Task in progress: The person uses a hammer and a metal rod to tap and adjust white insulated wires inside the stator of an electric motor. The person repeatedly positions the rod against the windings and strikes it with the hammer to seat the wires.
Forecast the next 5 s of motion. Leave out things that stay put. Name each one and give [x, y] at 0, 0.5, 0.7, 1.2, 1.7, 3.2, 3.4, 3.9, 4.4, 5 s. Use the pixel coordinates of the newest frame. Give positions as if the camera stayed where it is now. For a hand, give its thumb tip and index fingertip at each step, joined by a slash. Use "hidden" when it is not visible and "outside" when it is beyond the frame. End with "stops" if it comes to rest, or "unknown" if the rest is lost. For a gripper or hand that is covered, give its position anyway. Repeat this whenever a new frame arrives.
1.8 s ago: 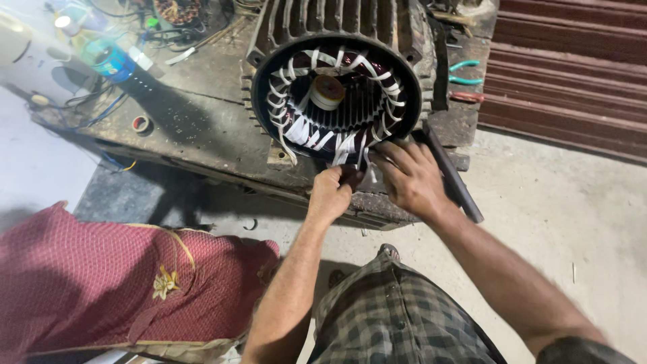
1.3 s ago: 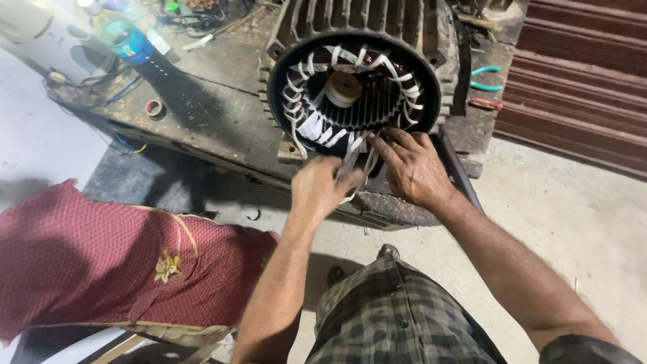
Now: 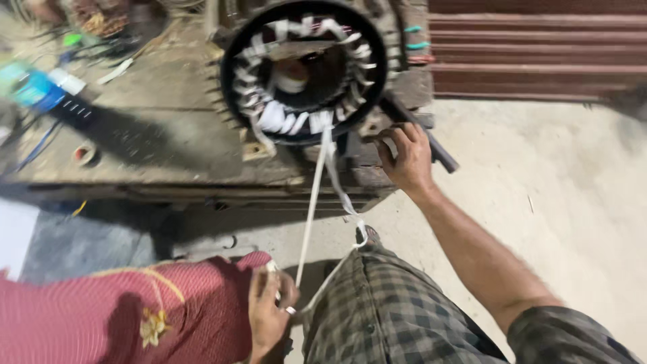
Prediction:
ball-peen hammer: [406, 121] [422, 119] [441, 131] [389, 83] [361, 78] hidden hidden [438, 134] stops
white binding tape strip: [317, 202] [342, 195] [346, 194] [344, 176] [331, 168] [380, 176] [374, 175] [347, 190] [361, 175] [376, 181]
left hand: [279, 274]/[287, 279] [335, 252]/[346, 262] [343, 254]/[353, 265] [339, 245]/[346, 253] [323, 236]/[328, 244] [370, 221]/[374, 221] [367, 232]/[370, 234] [356, 250]/[361, 257] [291, 219]/[283, 215] [341, 129]/[336, 127]
right hand: [382, 147]/[386, 134] [419, 128]/[426, 107] [443, 138]/[449, 121] [407, 113]/[402, 77] [365, 107]/[358, 73] [377, 178]/[378, 169] [390, 171]/[391, 164] [353, 187]/[350, 181] [377, 178]/[375, 186] [397, 215]/[393, 227]

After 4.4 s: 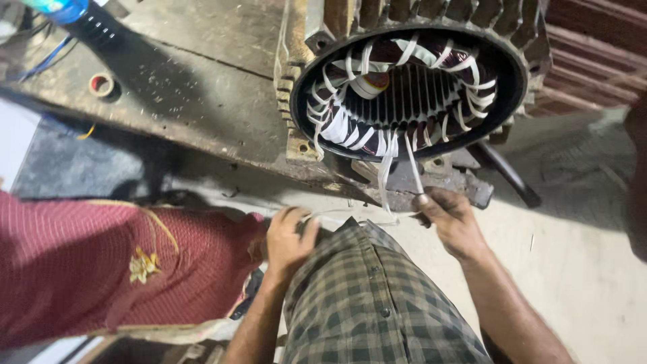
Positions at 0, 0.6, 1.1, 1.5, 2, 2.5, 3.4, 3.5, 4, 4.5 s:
white binding tape strip: [404, 192] [421, 205] [412, 209] [339, 189] [393, 205] [395, 197] [348, 187] [369, 187] [383, 188] [379, 180]
left hand: [315, 221]/[307, 213] [397, 134]/[390, 130] [390, 167]/[387, 167] [261, 311]/[259, 303] [309, 227]/[300, 218] [373, 182]/[368, 185] [286, 231]/[285, 216] [313, 213]/[311, 191] [375, 185]/[381, 173] [371, 186]/[375, 184]
right hand: [422, 200]/[415, 206] [434, 249]/[424, 257] [430, 251]/[423, 260] [413, 263]/[415, 266] [395, 270]/[399, 265] [388, 269]/[391, 267] [387, 169]/[378, 170] [390, 167]/[378, 173] [401, 155]/[392, 170] [397, 157]/[401, 173]

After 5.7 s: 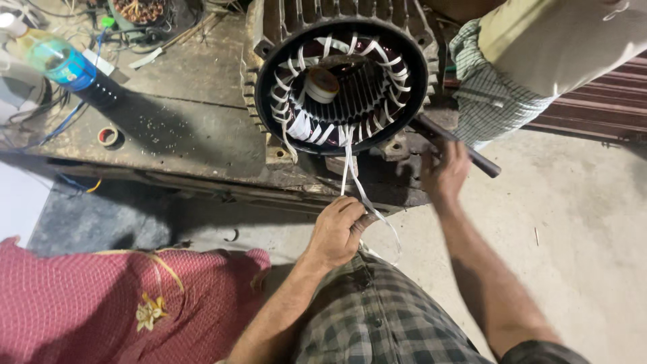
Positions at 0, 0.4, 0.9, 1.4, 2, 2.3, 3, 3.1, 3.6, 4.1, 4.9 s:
ball-peen hammer: [445, 136] [453, 137] [439, 160] [420, 135] [394, 146] [390, 128] [390, 135] [390, 134] [419, 177] [451, 193] [423, 165]
white binding tape strip: [354, 187] [356, 180] [347, 172] [347, 163] [345, 170] [345, 160] [351, 164] [351, 165] [353, 165] [358, 170] [385, 166]
left hand: [372, 218]/[361, 217] [365, 213]/[361, 208] [365, 203]/[356, 204] [359, 204]/[353, 204] [352, 205]/[352, 199] [355, 205]/[351, 201] [358, 206]/[353, 199] [357, 207]/[353, 203] [350, 207]/[345, 205] [378, 222]/[368, 223] [418, 208]/[400, 181]
right hand: [427, 145]/[435, 142] [454, 145]/[467, 135] [441, 204]/[456, 182] [423, 175]/[432, 150] [416, 180]/[422, 149] [408, 168]/[412, 136] [404, 162]/[411, 133] [410, 169]/[414, 140] [429, 207]/[440, 185] [454, 214]/[465, 199] [387, 181]/[389, 193]

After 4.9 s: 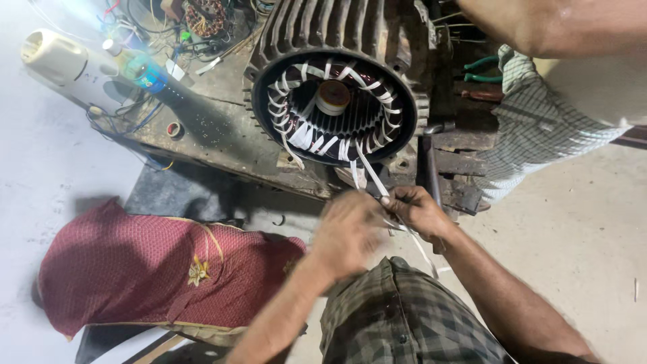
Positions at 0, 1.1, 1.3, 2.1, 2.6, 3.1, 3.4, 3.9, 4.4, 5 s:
white binding tape strip: [376, 187] [367, 205] [362, 198] [286, 202] [313, 198] [347, 200] [349, 201] [338, 203] [324, 203] [344, 198]
left hand: [390, 237]/[379, 205] [356, 165]/[338, 150] [340, 147]/[341, 147] [203, 268]/[212, 262] [220, 237]/[218, 234] [343, 171]/[340, 162] [349, 161]/[340, 158] [307, 203]/[303, 209] [259, 300]/[258, 300] [304, 258]/[299, 252]
right hand: [384, 200]/[385, 213] [360, 234]/[359, 238] [360, 234]/[356, 234] [361, 232]/[360, 231] [332, 241]/[331, 237] [338, 246]/[346, 243] [334, 242]/[343, 240] [333, 234]/[341, 222] [349, 158]/[355, 153] [327, 207]/[333, 211]

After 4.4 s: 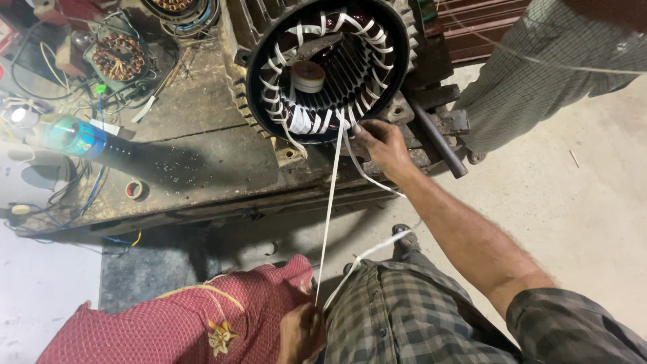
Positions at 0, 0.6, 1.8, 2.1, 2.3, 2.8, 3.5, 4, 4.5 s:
ball-peen hammer: [433, 131] [433, 131] [433, 131] [433, 131] [415, 111] [431, 131] [406, 120] [395, 129] [373, 99]
white binding tape strip: [333, 192] [350, 178] [338, 151] [347, 155] [346, 150] [344, 148] [341, 157] [335, 150] [336, 152]
left hand: [318, 313]/[316, 315] [336, 254]/[328, 252] [369, 171]/[359, 181] [369, 185]/[359, 190] [379, 183]/[367, 189] [383, 175]/[372, 180] [375, 182]/[366, 186] [366, 182]/[358, 186] [364, 183]/[356, 186]
right hand: [354, 127]/[352, 124] [345, 188]/[349, 191] [352, 108]/[348, 93] [367, 120]/[368, 101] [408, 111]/[412, 101] [410, 103]/[411, 92] [391, 136]/[396, 127] [382, 136]/[386, 123] [365, 102]/[373, 107]

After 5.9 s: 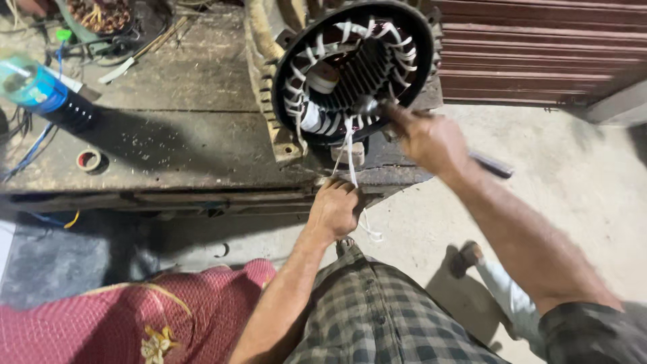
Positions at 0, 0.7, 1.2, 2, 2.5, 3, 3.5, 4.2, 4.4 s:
ball-peen hammer: [423, 131] [438, 166] [430, 174] stops
white binding tape strip: [349, 162] [372, 164] [375, 173] [373, 168] [370, 170] [265, 180] [335, 184] [344, 169] [354, 171]
left hand: [361, 204]/[358, 203] [425, 231]/[402, 235] [367, 134]/[358, 129] [363, 180]/[349, 168] [360, 151]/[359, 158] [107, 286]/[110, 279] [312, 181]/[301, 176] [332, 147]/[340, 151] [323, 197]/[329, 215]
right hand: [403, 125]/[403, 110] [423, 150]/[422, 142] [387, 171]/[381, 178] [391, 186]/[388, 194] [383, 192]/[377, 200] [346, 200]/[349, 198] [352, 201]/[354, 196] [356, 195]/[358, 187] [352, 187]/[353, 167]

